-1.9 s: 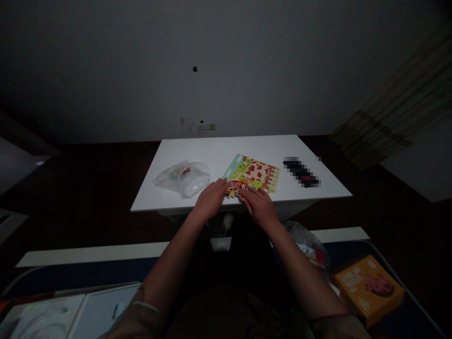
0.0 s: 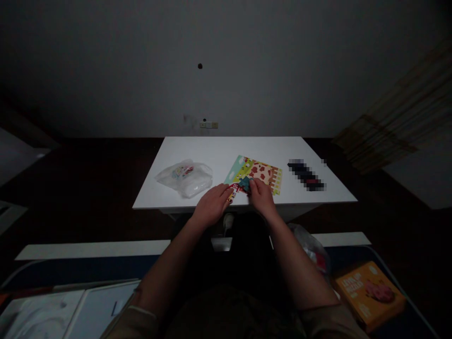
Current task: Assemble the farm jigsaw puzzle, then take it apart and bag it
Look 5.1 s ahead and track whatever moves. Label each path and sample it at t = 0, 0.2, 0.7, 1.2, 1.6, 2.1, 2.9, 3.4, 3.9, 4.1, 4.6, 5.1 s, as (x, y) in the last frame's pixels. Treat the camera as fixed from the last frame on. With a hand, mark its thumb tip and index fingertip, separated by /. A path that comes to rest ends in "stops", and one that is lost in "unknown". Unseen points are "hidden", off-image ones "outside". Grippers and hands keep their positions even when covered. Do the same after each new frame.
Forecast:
stack of teal-backed puzzle pieces: (245, 184) (254, 182) (257, 196) (263, 190) (278, 185) (273, 187) (264, 189) (257, 188) (242, 183) (237, 181) (220, 186) (187, 182)
left hand: (232, 201)/(235, 191) (230, 206)/(235, 195) (230, 197)/(236, 188) (243, 193)/(247, 185) (252, 197)/(260, 189) (246, 205)/(254, 197) (243, 187)/(246, 180) (238, 185)/(241, 180) (234, 179)/(237, 177) (233, 178)/(237, 177) (204, 190)/(200, 175) (181, 192)/(186, 181)
right hand: (251, 181)/(248, 188) (262, 180)/(256, 185) (262, 205)/(255, 194) (264, 193)/(258, 187) (281, 183)/(276, 177) (271, 207)/(264, 195) (272, 186)/(267, 182) (265, 184)/(260, 180) unknown

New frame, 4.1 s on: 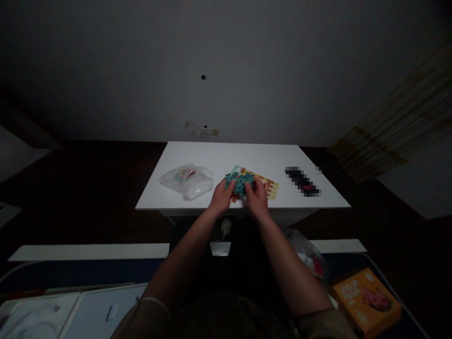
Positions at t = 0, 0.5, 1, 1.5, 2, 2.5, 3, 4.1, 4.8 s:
clear plastic bag with red print: (187, 181) (186, 178) (184, 179) (176, 182) (184, 170) (189, 173) (188, 182) stops
stack of teal-backed puzzle pieces: (239, 183) (224, 187) (192, 183) (172, 179) (186, 173) (189, 172) (190, 178) stops
left hand: (235, 181)/(239, 181) (208, 190)/(205, 176) (185, 192)/(191, 182) (184, 190)/(191, 184) (170, 166)/(175, 159) (179, 180)/(184, 174) (243, 208)/(245, 191) (243, 199)/(247, 189) (242, 201)/(247, 193)
right hand: (248, 184)/(249, 176) (225, 190)/(230, 177) (192, 186)/(193, 180) (194, 184)/(187, 177) (204, 174)/(200, 169) (219, 185)/(209, 174) (258, 210)/(256, 194) (266, 209)/(264, 193) (272, 193)/(266, 186)

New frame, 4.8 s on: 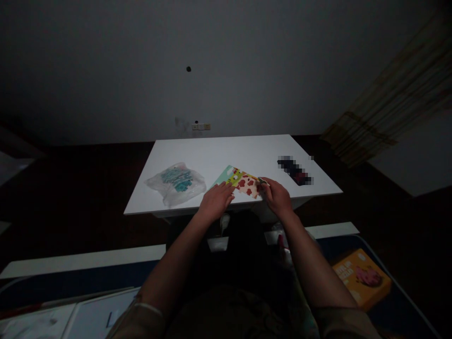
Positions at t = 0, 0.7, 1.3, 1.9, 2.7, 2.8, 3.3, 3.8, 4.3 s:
stack of teal-backed puzzle pieces: (263, 186) (262, 183) (260, 181) (263, 189) (263, 193) (265, 192) (263, 185) (258, 185) (254, 185)
left hand: (233, 197)/(238, 188) (231, 205)/(236, 195) (221, 184)/(224, 178) (217, 202)/(222, 194) (215, 197)/(218, 188) (214, 193)/(216, 185) (244, 196)/(247, 187) (243, 205)/(247, 194) (238, 192)/(243, 184)
right hand: (263, 186)/(257, 179) (251, 205)/(243, 196) (261, 180)/(256, 175) (263, 195)/(257, 184) (264, 199)/(258, 189) (264, 196)/(259, 187) (261, 184)/(258, 177) (253, 204)/(247, 190) (255, 188)/(250, 177)

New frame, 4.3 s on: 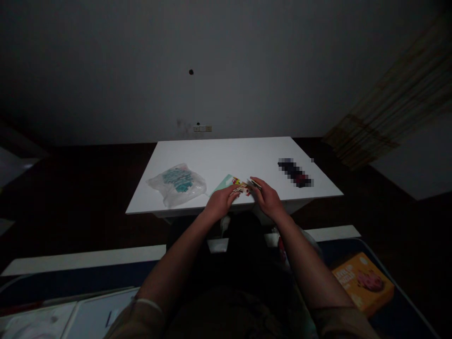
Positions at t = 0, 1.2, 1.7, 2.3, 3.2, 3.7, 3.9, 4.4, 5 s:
clear plastic bag with red print: (177, 183) (177, 183) (177, 183) (174, 183) (171, 183) (173, 182) (171, 182) stops
stack of teal-backed puzzle pieces: (254, 186) (252, 182) (227, 181) (222, 185) (192, 184) (178, 183) hidden hidden hidden
left hand: (239, 194)/(243, 186) (224, 179)/(228, 173) (212, 175)/(218, 169) (205, 194)/(201, 183) (166, 199)/(167, 190) (168, 199)/(175, 194) (167, 195)/(173, 191) (162, 188)/(168, 185) (220, 208)/(222, 191)
right hand: (255, 190)/(251, 179) (252, 182)/(247, 175) (233, 177)/(225, 174) (226, 183)/(225, 179) unknown

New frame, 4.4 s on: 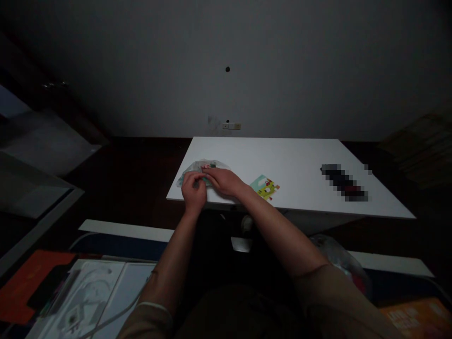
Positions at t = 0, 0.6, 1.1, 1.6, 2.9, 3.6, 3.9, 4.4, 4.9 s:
farm jigsaw puzzle: (264, 187) (261, 191) (262, 192) (265, 198) (274, 198) (271, 194) (271, 193) (217, 183) hidden
left hand: (201, 179)/(206, 176) (253, 207)/(257, 190) (256, 201)/(262, 191) (260, 207)/(269, 197) (264, 202)/(276, 188) (271, 200)/(279, 184) (267, 203)/(279, 183) (202, 186)/(203, 180) (201, 187)/(207, 186)
right hand: (209, 180)/(202, 175) (265, 208)/(260, 191) (274, 200)/(267, 190) (276, 207)/(271, 192) (289, 193)/(285, 189) (277, 188)/(273, 183) (274, 187)/(270, 183) (215, 184)/(217, 178) (201, 168)/(202, 173)

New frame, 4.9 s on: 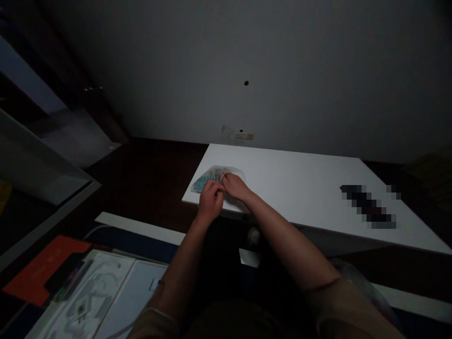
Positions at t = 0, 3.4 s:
clear plastic bag with red print: (217, 181) outside
left hand: (219, 192)/(226, 192) (283, 205)/(285, 203)
right hand: (221, 174)/(220, 179) outside

